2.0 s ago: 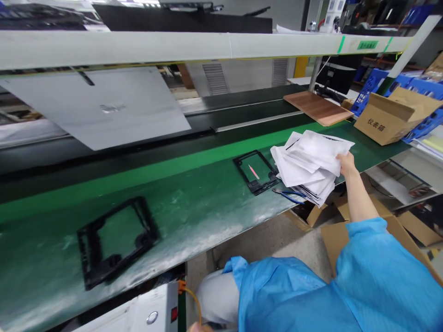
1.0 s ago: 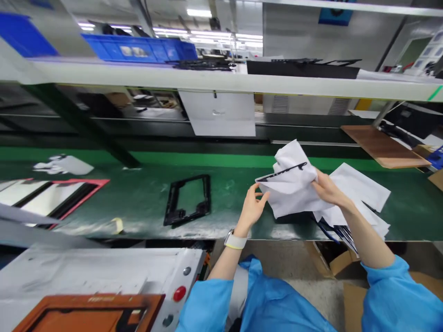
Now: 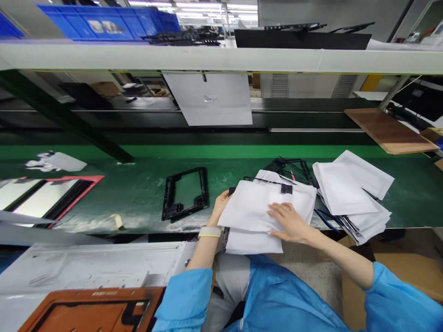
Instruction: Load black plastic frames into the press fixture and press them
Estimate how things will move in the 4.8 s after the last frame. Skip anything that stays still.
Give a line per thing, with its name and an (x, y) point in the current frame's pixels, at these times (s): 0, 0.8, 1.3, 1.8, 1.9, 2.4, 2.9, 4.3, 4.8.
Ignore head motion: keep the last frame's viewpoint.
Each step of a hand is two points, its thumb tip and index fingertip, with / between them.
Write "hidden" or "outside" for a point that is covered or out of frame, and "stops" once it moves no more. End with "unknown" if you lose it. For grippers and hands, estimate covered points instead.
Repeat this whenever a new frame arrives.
black plastic frame: (289, 171) (284, 168) (281, 165) (294, 121) (288, 114) (225, 147) (208, 168) outside (195, 19)
black plastic frame: (289, 171) (284, 168) (281, 165) (294, 121) (288, 114) (225, 147) (208, 168) (108, 219) (45, 234)
black plastic frame: (289, 172) (284, 169) (281, 166) (294, 122) (288, 116) (227, 148) (212, 168) (131, 213) (103, 222)
left hand: (241, 189)/(235, 191) (259, 215)/(254, 202) (258, 211)/(254, 199) (255, 206)/(252, 196) (255, 203)/(253, 195) (217, 184)/(230, 172) (207, 189)/(217, 191) (111, 214)/(144, 213) (77, 226)/(130, 220)
right hand: (271, 231)/(267, 213) (296, 176)/(304, 169) (294, 168)/(299, 171) (309, 118)/(311, 123) (306, 110)/(310, 119) (251, 139)/(262, 148) (242, 154)/(240, 156) (182, 10)/(198, 25) outside/(205, 21)

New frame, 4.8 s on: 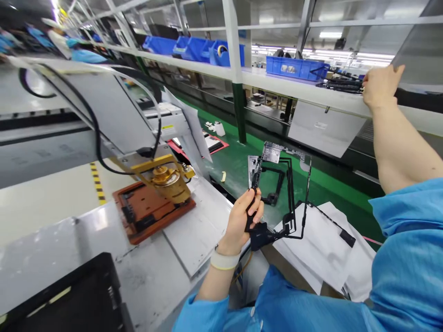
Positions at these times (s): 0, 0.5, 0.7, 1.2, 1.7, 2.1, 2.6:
black plastic frame: (278, 196) (282, 211) (279, 225) (287, 172) (277, 211) hidden hidden
black plastic frame: (277, 197) (281, 213) (278, 227) (287, 173) (275, 212) (266, 207) (266, 207)
black hinged fixture lid: (66, 300) (66, 300) (66, 300) (66, 300) (66, 300) outside hidden
black plastic frame: (66, 300) (66, 300) (66, 300) (66, 300) (66, 300) (66, 300) outside
left hand: (258, 188)/(262, 195) (259, 200)/(263, 208) (256, 205)/(258, 219) (177, 266)/(190, 257) (107, 302)/(121, 285) (50, 315)/(62, 312) unknown
right hand: (356, 67)/(366, 84) (288, 177)/(286, 176) (283, 183)/(281, 188) (297, 171)/(296, 173) (282, 228)/(285, 213) (214, 263)/(210, 261) outside

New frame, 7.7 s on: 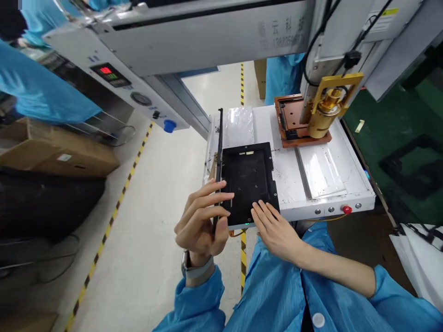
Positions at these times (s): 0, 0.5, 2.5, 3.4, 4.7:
black hinged fixture lid: (219, 171) (191, 175) (277, 182) stops
left hand: (225, 214)/(229, 213) (137, 227)/(154, 227) (280, 214)/(283, 213) (282, 216)/(289, 219) (329, 161)/(328, 159)
right hand: (257, 230)/(247, 211) (250, 237)/(239, 232) (329, 210)/(320, 221) stops

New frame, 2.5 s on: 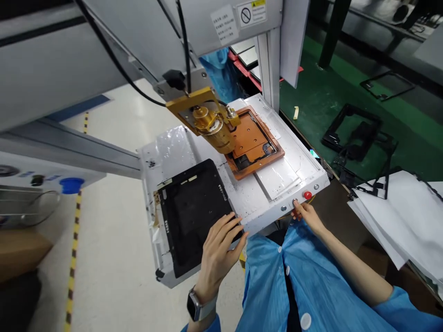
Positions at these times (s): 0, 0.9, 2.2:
left hand: (244, 230)/(245, 228) (244, 232)/(250, 233) (271, 158)/(272, 155)

